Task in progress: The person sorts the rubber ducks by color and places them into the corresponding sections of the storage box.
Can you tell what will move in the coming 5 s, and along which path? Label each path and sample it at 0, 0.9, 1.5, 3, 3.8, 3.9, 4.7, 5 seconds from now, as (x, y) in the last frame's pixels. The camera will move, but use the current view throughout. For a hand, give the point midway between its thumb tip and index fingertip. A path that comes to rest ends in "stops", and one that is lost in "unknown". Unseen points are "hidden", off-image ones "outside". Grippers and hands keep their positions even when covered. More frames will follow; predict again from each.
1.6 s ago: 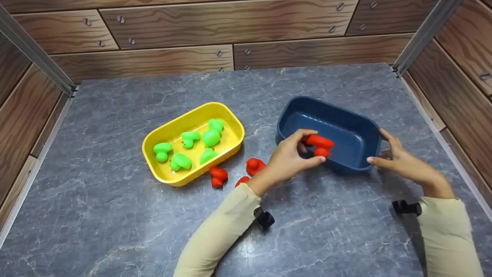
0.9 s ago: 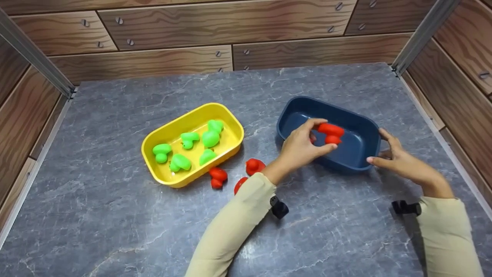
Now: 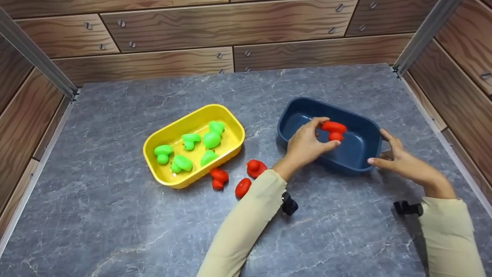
red rubber duck: (334, 131) (351, 157) stops
red rubber duck: (243, 188) (243, 188) (243, 188) (243, 188) (244, 188) (244, 188) (259, 180) (266, 173)
left hand: (338, 135) (312, 139) (293, 149) (258, 186) (253, 193) (254, 192) (264, 182) (269, 176)

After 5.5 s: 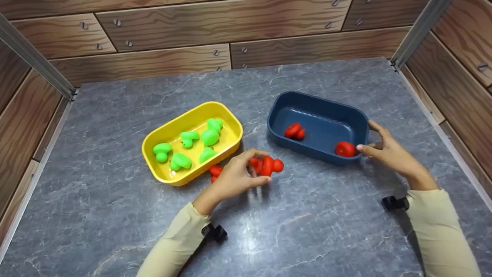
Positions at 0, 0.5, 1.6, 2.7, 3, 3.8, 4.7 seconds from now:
red rubber duck: (271, 166) (282, 157) (304, 121) (321, 114) (326, 137) (333, 123) (333, 123)
left hand: (276, 170) (287, 161) (310, 127) (326, 119) (327, 119) (289, 125) (264, 138)

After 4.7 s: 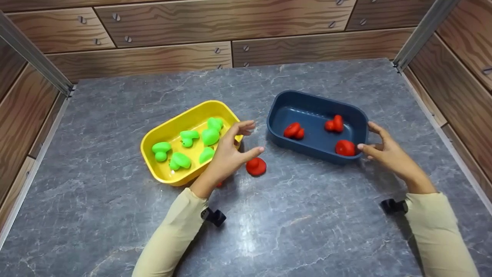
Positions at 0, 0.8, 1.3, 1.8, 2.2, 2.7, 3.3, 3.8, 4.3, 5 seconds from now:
red rubber duck: (256, 166) (256, 166) (256, 166) (256, 165) (257, 166) (258, 167) (266, 165) (285, 158) (296, 152) (315, 139)
left hand: (266, 139) (269, 155) (274, 162) (270, 165) (267, 168) (269, 171) (277, 169) (294, 162) (304, 156) (324, 143)

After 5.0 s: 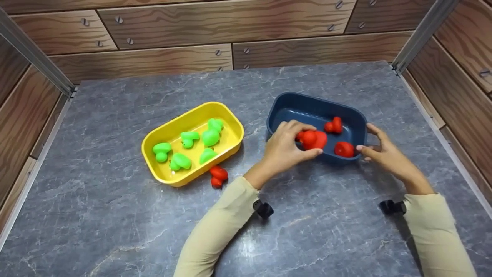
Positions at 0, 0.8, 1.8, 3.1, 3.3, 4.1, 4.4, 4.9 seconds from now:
red rubber duck: (314, 139) (328, 132) (326, 146) stops
left hand: (323, 144) (337, 136) (336, 133) (322, 153) (311, 154) (256, 161) (243, 167) (235, 178)

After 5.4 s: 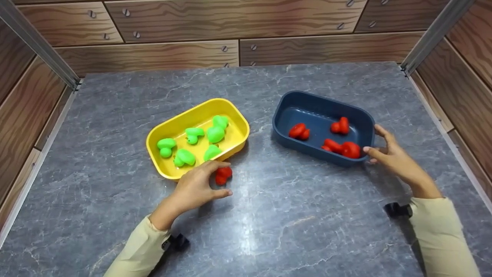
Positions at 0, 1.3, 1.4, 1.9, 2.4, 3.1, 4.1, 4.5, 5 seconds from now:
red rubber duck: (223, 175) (228, 182) (228, 183) (231, 187) (231, 187) (244, 176) (294, 150) (307, 138) (316, 124)
left hand: (239, 181) (237, 186) (238, 187) (240, 191) (239, 190) (252, 180) (301, 155) (315, 144) (323, 130)

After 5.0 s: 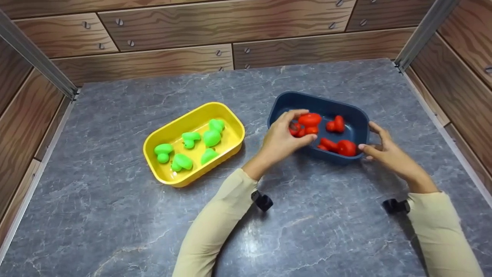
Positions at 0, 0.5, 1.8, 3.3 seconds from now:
red rubber duck: (310, 123) (316, 116) (318, 117) (311, 127)
left hand: (317, 129) (323, 122) stops

